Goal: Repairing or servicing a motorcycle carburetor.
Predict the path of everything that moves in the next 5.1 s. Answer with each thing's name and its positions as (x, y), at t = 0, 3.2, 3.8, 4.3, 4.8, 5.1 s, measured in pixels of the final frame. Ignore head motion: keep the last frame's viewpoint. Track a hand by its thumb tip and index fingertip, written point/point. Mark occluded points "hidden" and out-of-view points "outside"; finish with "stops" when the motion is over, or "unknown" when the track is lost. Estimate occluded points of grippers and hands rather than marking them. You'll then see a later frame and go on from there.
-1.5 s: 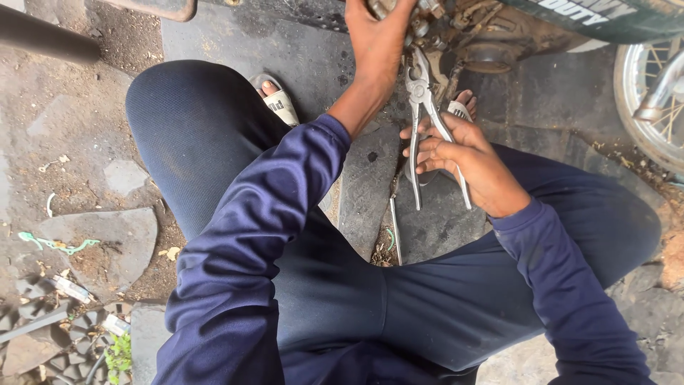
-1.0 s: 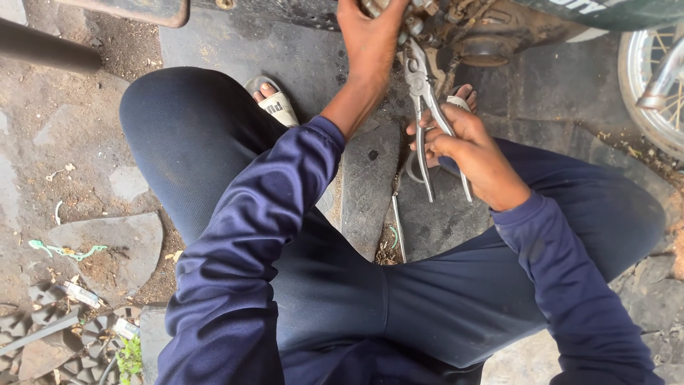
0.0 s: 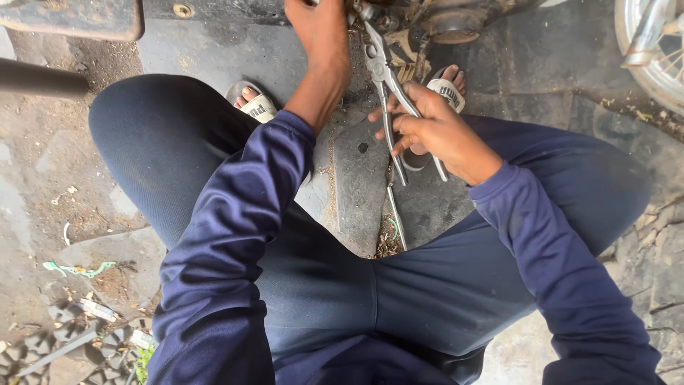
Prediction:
silver combination pliers: (386, 81) (417, 180) (398, 90) (391, 81) (407, 83) (406, 80)
dirty metal carburetor: (363, 11) hidden (381, 2) (379, 1) outside outside
right hand: (398, 122)/(388, 109) (415, 212)/(391, 179) (400, 126)/(380, 104) (391, 110)/(374, 98) (400, 107)/(396, 94) (407, 101)/(410, 83)

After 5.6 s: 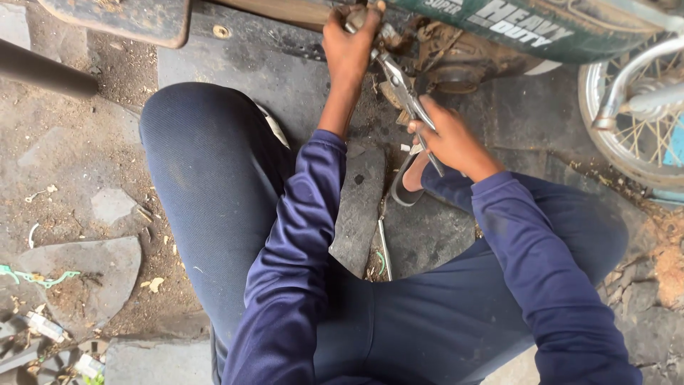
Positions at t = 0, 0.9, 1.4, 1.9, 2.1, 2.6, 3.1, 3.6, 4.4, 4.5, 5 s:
silver combination pliers: (406, 101) (392, 137) (425, 169) (433, 178) (435, 176) (435, 177) (449, 180) (430, 164) (388, 152) (389, 151) (388, 143)
dirty metal carburetor: (374, 28) (405, 30) hidden hidden hidden hidden hidden (440, 70) (394, 72) (394, 72) (387, 68)
left hand: (375, 11)/(356, 11) (419, 21)/(397, 11) (478, 74)/(456, 53) (475, 74)/(459, 72) (491, 78)/(473, 51) (495, 79)/(476, 57) (505, 80)/(490, 65) (449, 40)/(424, 34) (376, 47)/(400, 55) (375, 44)/(400, 52) (365, 42)/(400, 48)
right hand: (411, 125)/(413, 98) (364, 155)/(378, 149) (405, 176)/(412, 170) (423, 182)/(421, 177) (428, 184)/(426, 182) (430, 185)/(430, 191) (434, 189)/(435, 189) (410, 184)/(408, 178) (374, 180)/(371, 161) (374, 179)/(371, 160) (376, 176)/(371, 153)

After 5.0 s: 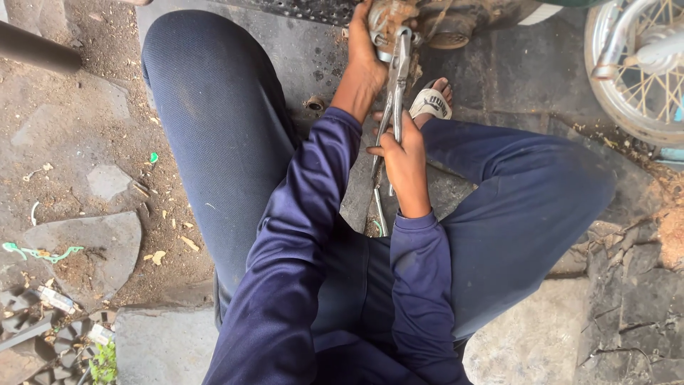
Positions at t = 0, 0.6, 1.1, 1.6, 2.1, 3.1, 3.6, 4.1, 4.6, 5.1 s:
silver combination pliers: (395, 98) (381, 101) (383, 102) (381, 101) (391, 106) (401, 100) (425, 114) (388, 111) (399, 110) (371, 133)
dirty metal carburetor: (391, 26) (393, 17) (385, 14) (390, 16) (391, 19) (424, 11) outside (398, 3) outside outside
left hand: outside/(404, 3) outside outside outside outside outside outside outside outside outside
right hand: (385, 133)/(379, 110) (378, 135)/(376, 103) (375, 128)/(377, 105) (371, 132)/(373, 107) (386, 134)/(388, 108) (402, 136)/(394, 100) (416, 137)/(410, 121) (387, 142)/(385, 112) (385, 129)/(381, 113) (361, 138)/(357, 123)

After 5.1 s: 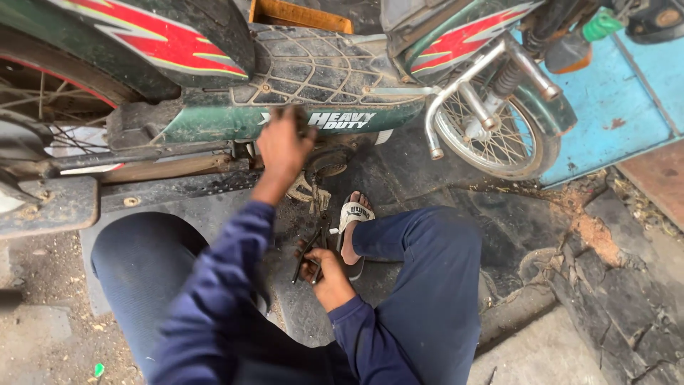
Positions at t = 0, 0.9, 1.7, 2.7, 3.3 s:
silver combination pliers: (315, 248) (312, 177) (313, 165) (331, 180) (388, 204)
dirty metal carburetor: (295, 142) (322, 105) (322, 105) (343, 108) (388, 165)
left hand: (313, 132)/(298, 118) (328, 75)/(320, 74) (332, 76)/(314, 74) (356, 102)/(343, 98) (406, 147)/(392, 141)
right hand: (309, 256)/(302, 246) (315, 219)/(313, 179) (310, 198)/(312, 168) (326, 201)/(322, 198) (375, 219)/(378, 212)

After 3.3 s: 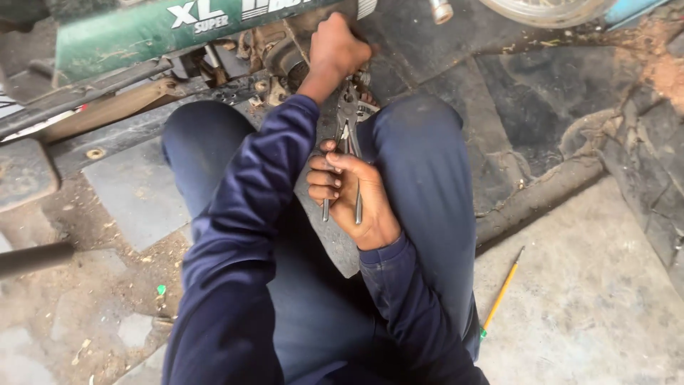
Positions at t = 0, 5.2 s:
silver combination pliers: (346, 137) (319, 244)
dirty metal carburetor: (359, 77) (247, 104)
left hand: (377, 48)/(359, 42) (199, 81)/(202, 100)
right hand: (332, 159)/(336, 149) (312, 259)/(301, 248)

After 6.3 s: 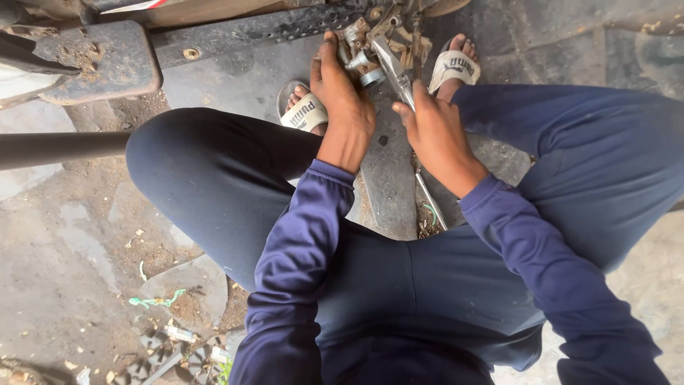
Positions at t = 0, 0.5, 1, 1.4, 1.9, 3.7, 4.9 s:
silver combination pliers: (402, 86) (395, 86) (399, 91) (403, 96) (406, 111) (416, 123) (424, 124)
dirty metal carburetor: (366, 49) (365, 47) (365, 48) (376, 42) (391, 41) (382, 50) (409, 44)
left hand: (325, 38)/(335, 37) (324, 33)/(331, 36) (324, 31)/(330, 39) (336, 15)/(349, 25) (364, 11)/(383, 15) (376, 24)/(392, 31) (402, 12)/(417, 13)
right hand: (399, 107)/(412, 93) (398, 112)/(410, 99) (399, 114)/(411, 98) (390, 118)/(405, 103) (390, 130)/(393, 121) (412, 139)/(411, 114) (430, 170)/(424, 165)

